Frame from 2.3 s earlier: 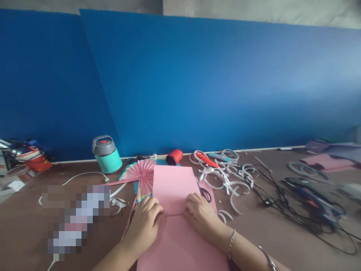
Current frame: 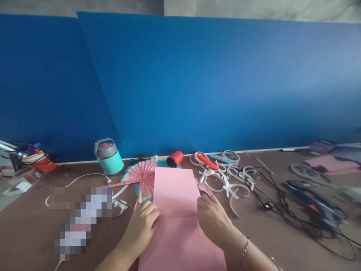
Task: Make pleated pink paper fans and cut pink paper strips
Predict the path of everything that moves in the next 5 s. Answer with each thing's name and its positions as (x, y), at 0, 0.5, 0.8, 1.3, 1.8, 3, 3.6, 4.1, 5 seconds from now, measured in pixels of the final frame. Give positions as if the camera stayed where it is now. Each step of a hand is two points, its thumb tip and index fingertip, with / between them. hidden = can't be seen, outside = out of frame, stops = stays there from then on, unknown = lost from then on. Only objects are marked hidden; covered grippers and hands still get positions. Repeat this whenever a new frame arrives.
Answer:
left hand: (160, 217)/(162, 219) (160, 217)/(162, 224) (159, 218)/(162, 223) (158, 216)/(162, 221) (157, 215)/(160, 217) (156, 221)/(161, 228) (149, 215)/(157, 213) (148, 222)/(157, 224) (151, 213)/(155, 214)
right hand: (203, 214)/(201, 220) (200, 210)/(198, 215) (201, 210)/(199, 215) (200, 208)/(199, 216) (201, 209)/(198, 212) (196, 217)/(188, 216) (195, 218)/(192, 226) (192, 213)/(192, 221) (192, 207)/(191, 208)

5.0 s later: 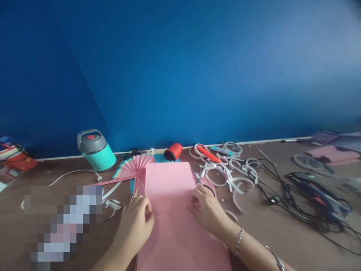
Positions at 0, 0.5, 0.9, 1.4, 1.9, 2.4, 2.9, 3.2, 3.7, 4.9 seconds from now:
left hand: (148, 212)/(152, 213) (144, 219)/(161, 217) (140, 220)/(156, 217) (134, 212)/(141, 219) (150, 214)/(156, 218) (153, 211)/(156, 218) (152, 214)/(161, 214) (156, 220)/(165, 221) (142, 231)/(156, 225) (152, 219)/(161, 221)
right hand: (193, 204)/(192, 205) (195, 212)/(185, 212) (207, 204)/(201, 200) (194, 206)/(195, 217) (192, 205)/(193, 211) (195, 204)/(198, 213) (194, 204)/(190, 206) (192, 212)/(186, 214) (206, 209)/(202, 214) (192, 208)/(193, 216)

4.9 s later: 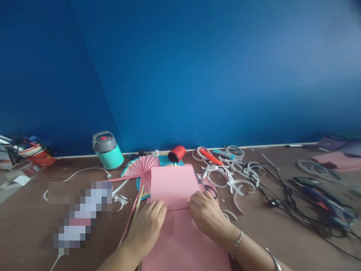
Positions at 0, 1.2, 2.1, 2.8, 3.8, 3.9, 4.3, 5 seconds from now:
left hand: (156, 214)/(164, 217) (163, 209)/(171, 211) (143, 206)/(151, 207) (155, 211)/(163, 214) (159, 213)/(174, 211) (158, 215)/(173, 212) (159, 216)/(170, 216) (142, 219)/(150, 219)
right hand: (194, 206)/(194, 214) (186, 206)/(181, 210) (204, 205)/(201, 212) (203, 203)/(200, 206) (196, 209)/(184, 207) (196, 210)/(186, 209) (196, 215)/(181, 207) (205, 212)/(200, 215)

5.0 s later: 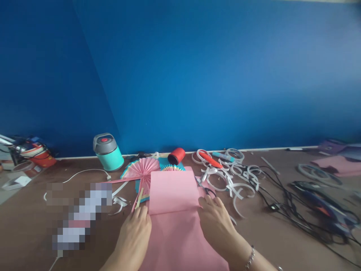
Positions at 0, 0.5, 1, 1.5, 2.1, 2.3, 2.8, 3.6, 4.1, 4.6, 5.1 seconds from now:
left hand: (140, 223)/(148, 223) (155, 215)/(162, 217) (155, 209)/(159, 215) (162, 214)/(171, 216) (150, 220)/(158, 223) (147, 221)/(158, 221) (140, 211)/(149, 206) (158, 213)/(161, 219) (157, 209)/(162, 212) (160, 214)/(167, 216) (143, 218)/(155, 214)
right hand: (204, 216)/(199, 219) (201, 205)/(201, 212) (202, 202)/(200, 208) (187, 211)/(178, 207) (199, 217)/(185, 211) (205, 213)/(197, 212) (205, 212)/(201, 217) (193, 209)/(192, 213) (192, 204)/(189, 209) (184, 212)/(178, 210) (207, 212)/(200, 213)

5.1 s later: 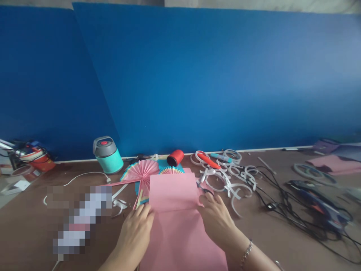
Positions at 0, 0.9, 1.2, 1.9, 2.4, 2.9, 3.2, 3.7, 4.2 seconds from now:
pink paper sheet: (174, 192) (173, 192) (172, 195) (172, 193) (172, 195) (172, 195) (173, 196) (174, 190) (151, 180)
black-handled scissors: (206, 191) (206, 191) (206, 191) (206, 191) (206, 191) (206, 191) (206, 191) (206, 191) (196, 193)
left hand: (143, 220)/(155, 215) (152, 212)/(160, 218) (154, 213)/(161, 219) (157, 213)/(169, 215) (155, 221)/(167, 219) (151, 224)/(165, 220) (141, 225)/(155, 217) (169, 223)/(171, 230) (171, 185)/(173, 183)
right hand: (206, 213)/(199, 213) (192, 208)/(193, 216) (191, 208)/(191, 214) (184, 211)/(178, 211) (189, 216)/(181, 216) (196, 217)/(188, 215) (202, 218)/(198, 222) (200, 206)/(197, 213) (202, 196)/(193, 195)

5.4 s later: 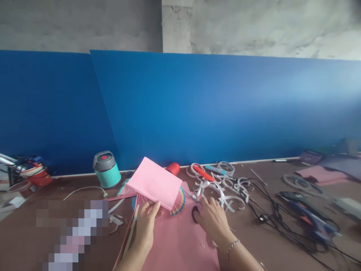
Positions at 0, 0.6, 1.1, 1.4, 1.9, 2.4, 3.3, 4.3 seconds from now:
pink paper sheet: (155, 183) (152, 189) (154, 190) (159, 190) (159, 191) stops
black-handled scissors: (196, 212) (197, 208) (191, 225) (187, 228) stops
right hand: (199, 210)/(200, 205) (195, 207)/(196, 200) (189, 232)/(190, 236) (182, 239)/(183, 236) stops

